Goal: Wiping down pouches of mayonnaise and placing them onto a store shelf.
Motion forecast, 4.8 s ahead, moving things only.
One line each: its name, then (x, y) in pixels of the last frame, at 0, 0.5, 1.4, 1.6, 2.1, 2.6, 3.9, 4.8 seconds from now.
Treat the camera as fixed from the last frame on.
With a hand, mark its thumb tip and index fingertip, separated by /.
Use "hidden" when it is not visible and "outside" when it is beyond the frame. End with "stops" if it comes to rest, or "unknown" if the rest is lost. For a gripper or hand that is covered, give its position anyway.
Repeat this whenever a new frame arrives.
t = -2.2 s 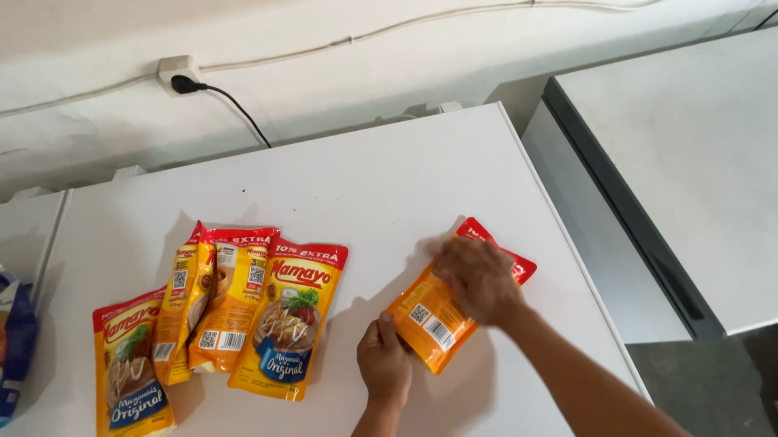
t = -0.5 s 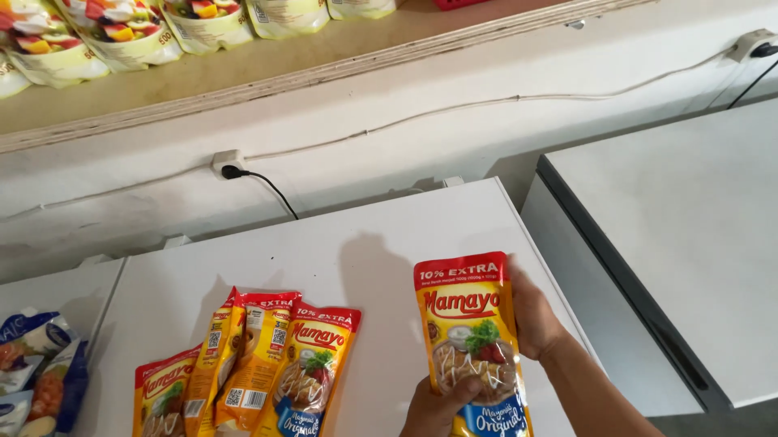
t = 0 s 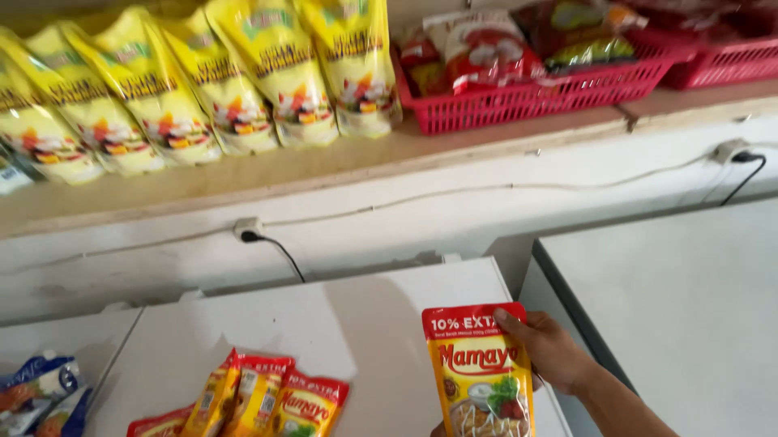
yellow Mamayo mayonnaise pouch: (481, 379) (583, 175) outside outside outside outside outside outside
pink cleaning cloth: hidden (702, 121) outside outside hidden hidden hidden hidden
right hand: (495, 307)/(489, 334) (624, 31)/(594, 78) outside outside outside outside outside outside

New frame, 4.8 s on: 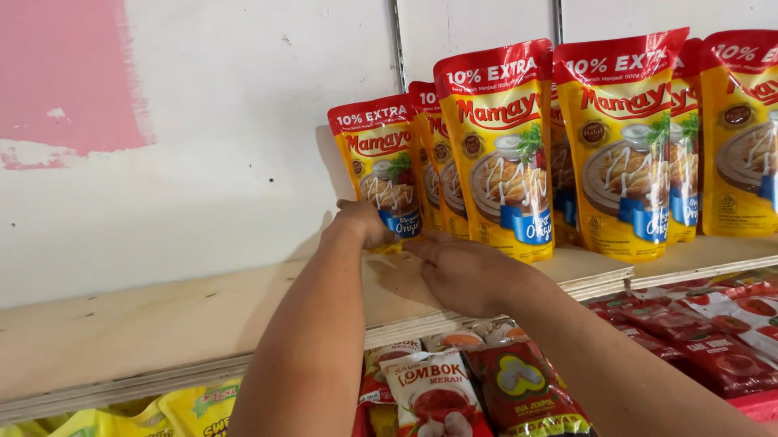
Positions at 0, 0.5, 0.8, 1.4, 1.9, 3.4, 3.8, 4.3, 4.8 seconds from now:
left hand: (393, 237)/(355, 210) (344, 419)/(335, 386) outside outside outside outside outside outside outside
right hand: (428, 268)/(408, 244) (373, 398)/(359, 357) outside outside outside outside outside outside outside

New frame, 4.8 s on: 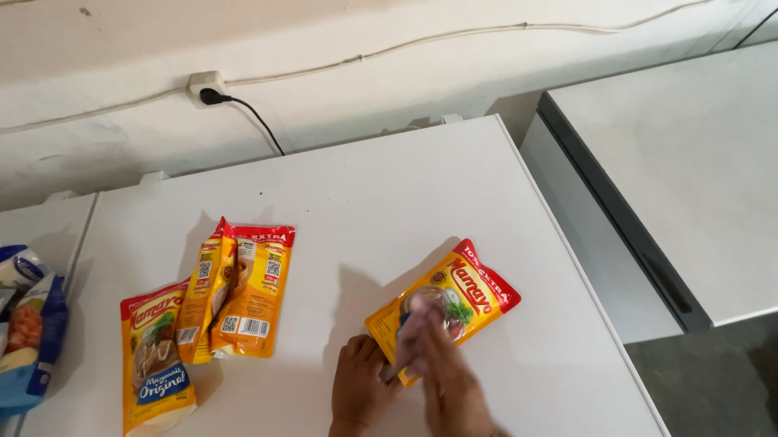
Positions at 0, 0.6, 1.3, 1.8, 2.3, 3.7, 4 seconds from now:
yellow Mamayo mayonnaise pouch: (442, 311) (445, 309) (433, 306) (424, 302) (430, 302) (430, 283) (427, 296)
pink cleaning cloth: (417, 328) (460, 299) (474, 248) (479, 246) (454, 239) (414, 305) (455, 245)
left hand: (403, 370)/(395, 347) (409, 375)/(400, 346) (379, 321)/(397, 337) (376, 326)/(399, 334) (378, 330)/(398, 333) (378, 330)/(395, 331) (383, 329)/(399, 345)
right hand: (437, 346)/(439, 307) (460, 315)/(456, 305) (480, 262)/(464, 252) (454, 281)/(467, 250) (420, 279)/(422, 256) (405, 355)/(394, 311) (431, 270)/(430, 245)

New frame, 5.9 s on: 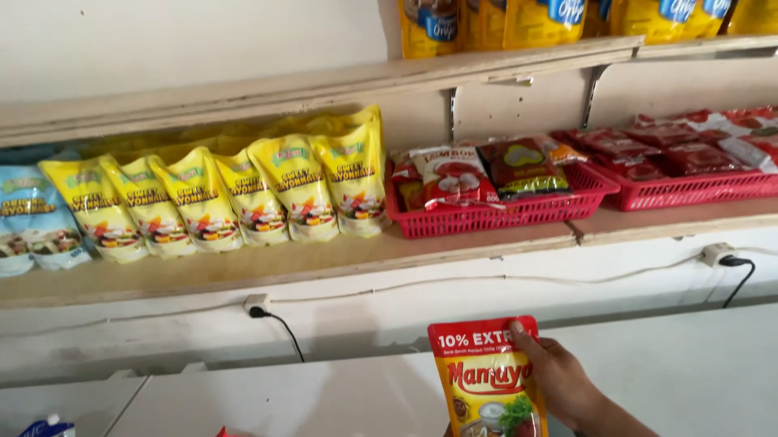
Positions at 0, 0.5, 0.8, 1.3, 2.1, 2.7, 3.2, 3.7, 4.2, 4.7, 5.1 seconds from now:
yellow Mamayo mayonnaise pouch: (491, 391) (493, 104) outside outside outside outside outside outside hidden hidden hidden
pink cleaning cloth: hidden hidden hidden (523, 37) (519, 53) (518, 50) (523, 40) (374, 235) (317, 432) outside outside
right hand: (514, 327)/(493, 349) outside/(508, 25) outside (474, 65)/(466, 50) (473, 77)/(452, 61) (473, 75)/(452, 64) (473, 67)/(453, 63) (383, 256)/(374, 241) outside outside (385, 420)/(365, 434)

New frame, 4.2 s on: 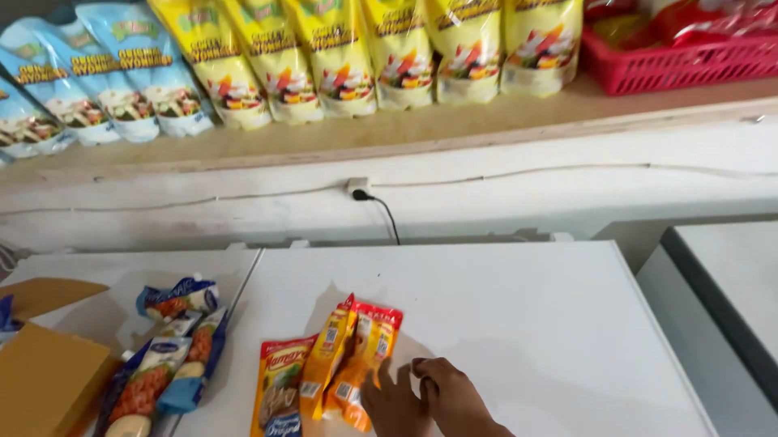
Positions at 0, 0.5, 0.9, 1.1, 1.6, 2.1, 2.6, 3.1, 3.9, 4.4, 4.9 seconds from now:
yellow Mamayo mayonnaise pouch: (366, 362) (380, 358) (472, 362) (483, 364) (501, 364) (520, 395) (539, 392) stops
pink cleaning cloth: (492, 326) (415, 431) (506, 389) (534, 412) (565, 386) (553, 342) (530, 378) (574, 356) (544, 377) (539, 379) (551, 389)
left hand: (427, 379)/(412, 367) (390, 387)/(365, 363) (436, 355)/(452, 360) (448, 351)/(450, 354) (438, 360)/(444, 373) outside/(464, 409) outside/(463, 395) outside/(487, 395) outside/(485, 388) outside/(484, 386) outside/(481, 383)
right hand: (428, 380)/(416, 369) (415, 370)/(399, 390) (533, 320)/(499, 334) (540, 341)/(530, 363) (567, 340)/(564, 355) (541, 347)/(550, 327) (513, 403)/(509, 361) (542, 367)/(555, 334) (525, 375)/(526, 345) (515, 371)/(526, 345) (551, 359)/(603, 370)

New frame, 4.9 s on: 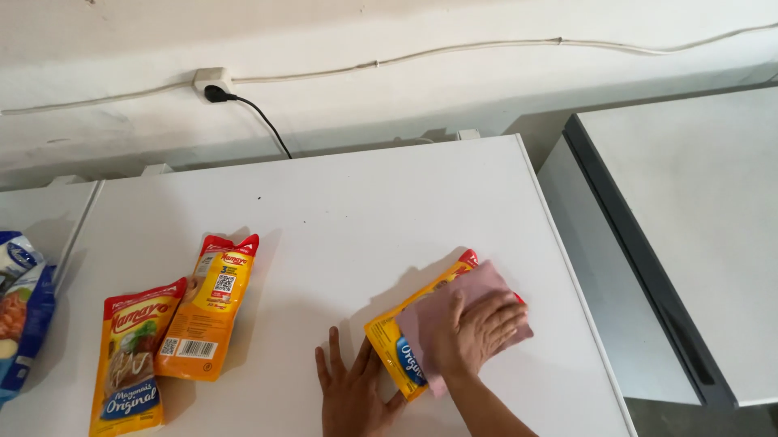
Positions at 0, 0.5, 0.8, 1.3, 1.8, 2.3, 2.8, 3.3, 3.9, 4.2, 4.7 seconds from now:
yellow Mamayo mayonnaise pouch: (442, 325) (440, 314) (440, 298) (437, 301) (429, 302) (433, 302) (435, 298) (441, 297) (434, 302) (432, 298) (436, 289)
pink cleaning cloth: (459, 323) (426, 341) (452, 313) (459, 281) (452, 278) (453, 290) (457, 290) (407, 321) (473, 251) (434, 294) (427, 313)
left hand: (412, 387)/(383, 327) (412, 382)/(383, 327) (414, 365)/(379, 315) (414, 365)/(380, 316) (407, 365)/(374, 318) (406, 368)/(376, 317) (412, 362)/(376, 315) (413, 366)/(381, 314) (414, 368)/(377, 317) (414, 365)/(376, 314) (406, 358)/(379, 311)
right hand: (459, 291)/(512, 295) (413, 319)/(465, 304) (435, 291)/(492, 277) (432, 264)/(475, 237) (420, 262)/(452, 225) (420, 284)/(424, 243) (424, 282)/(430, 247) (389, 334)/(380, 299) (471, 228)/(471, 212) (411, 297)/(401, 263) (403, 319)/(395, 282)

